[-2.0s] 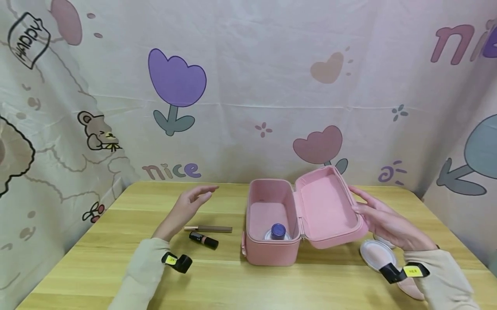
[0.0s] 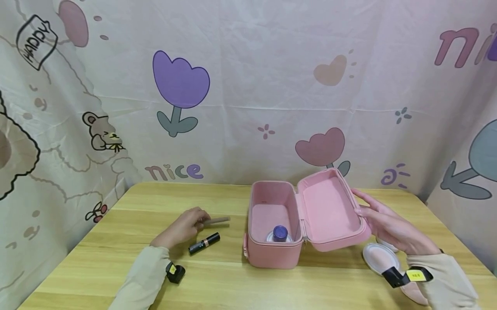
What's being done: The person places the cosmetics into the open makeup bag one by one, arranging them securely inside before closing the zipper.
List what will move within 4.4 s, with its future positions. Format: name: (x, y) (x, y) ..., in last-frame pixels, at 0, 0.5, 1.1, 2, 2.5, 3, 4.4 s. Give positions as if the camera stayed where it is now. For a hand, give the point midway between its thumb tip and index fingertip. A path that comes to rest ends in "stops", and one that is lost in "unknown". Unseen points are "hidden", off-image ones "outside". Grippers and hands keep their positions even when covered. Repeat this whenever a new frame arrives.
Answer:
slim brown cosmetic pencil with gold end: (209, 222) (207, 207) (198, 202) (203, 198) (203, 200) (214, 202) (249, 196)
left hand: (199, 226) (199, 213) (193, 207) (199, 198) (200, 198) (209, 201) (242, 186)

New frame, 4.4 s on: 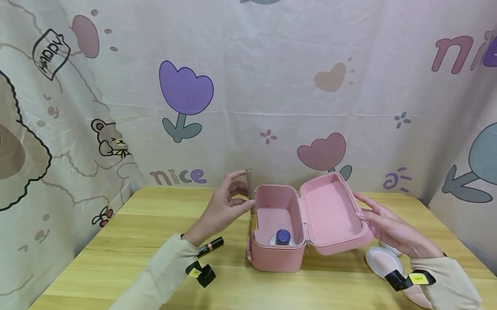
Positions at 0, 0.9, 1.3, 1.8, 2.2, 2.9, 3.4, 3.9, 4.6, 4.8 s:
slim brown cosmetic pencil with gold end: (252, 198) (264, 201) (265, 209) (264, 220) (264, 224) (261, 224) (259, 225) (258, 225) (260, 225) (265, 230)
left hand: (245, 188) (260, 189) (262, 198) (262, 211) (262, 219) (260, 221) (257, 223) (258, 222) (259, 217) (260, 215)

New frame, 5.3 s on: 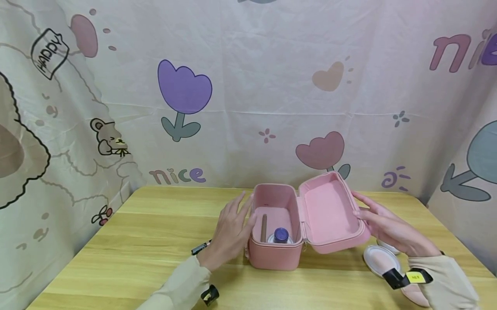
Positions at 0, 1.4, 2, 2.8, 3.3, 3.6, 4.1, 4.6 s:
black lipstick tube: (203, 247) (203, 247) (207, 245) (207, 239) (214, 226) (220, 226) (224, 221) (229, 219)
left hand: (249, 206) (210, 222) (215, 241) (206, 241) (211, 227) (217, 225) (220, 220) (224, 218)

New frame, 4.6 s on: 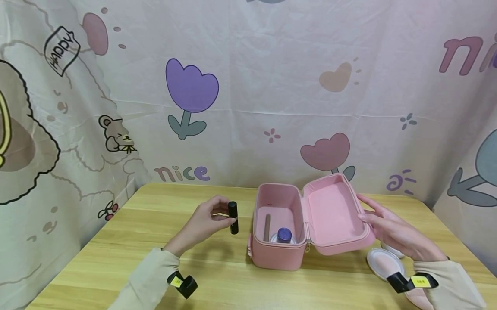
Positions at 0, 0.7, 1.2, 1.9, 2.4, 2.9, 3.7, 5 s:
black lipstick tube: (234, 217) (240, 214) (251, 213) (263, 216) (263, 222) (263, 226) (257, 237) (257, 237)
left hand: (228, 216) (235, 212) (248, 208) (261, 211) (260, 219) (262, 220) (256, 221) (250, 215)

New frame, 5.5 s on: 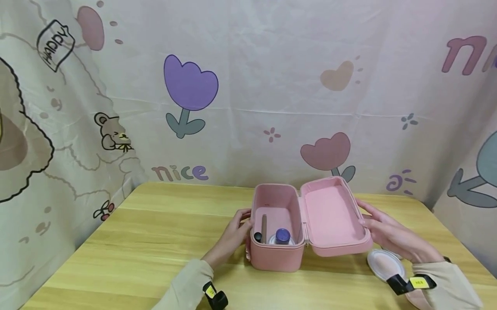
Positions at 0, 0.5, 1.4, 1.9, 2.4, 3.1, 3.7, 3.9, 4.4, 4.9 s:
pink makeup bag with hinged lid: (294, 226) (292, 227) (292, 225) (289, 226) (287, 226) stops
left hand: (249, 217) (245, 217) (245, 218) (242, 223) (239, 211) (235, 204) stops
right hand: (357, 210) (353, 209) (352, 211) (348, 210) (345, 206) (339, 200) (352, 196) (371, 196) (408, 212) (403, 239)

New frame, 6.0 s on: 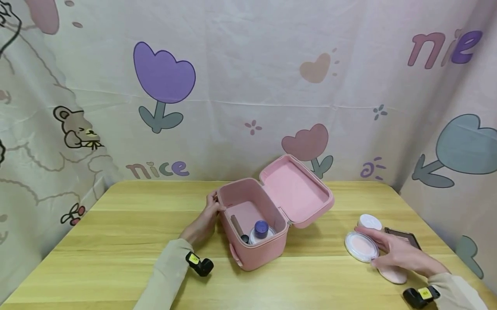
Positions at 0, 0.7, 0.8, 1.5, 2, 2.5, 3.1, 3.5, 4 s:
round pink powder compact with clear rim: (362, 247) (363, 247) (363, 246) (360, 239) (360, 233) (346, 221) (323, 207) (306, 200) (289, 198)
right hand: (361, 247) (359, 246) (359, 245) (358, 237) (359, 229) (345, 220) (321, 206) (304, 199) (287, 196)

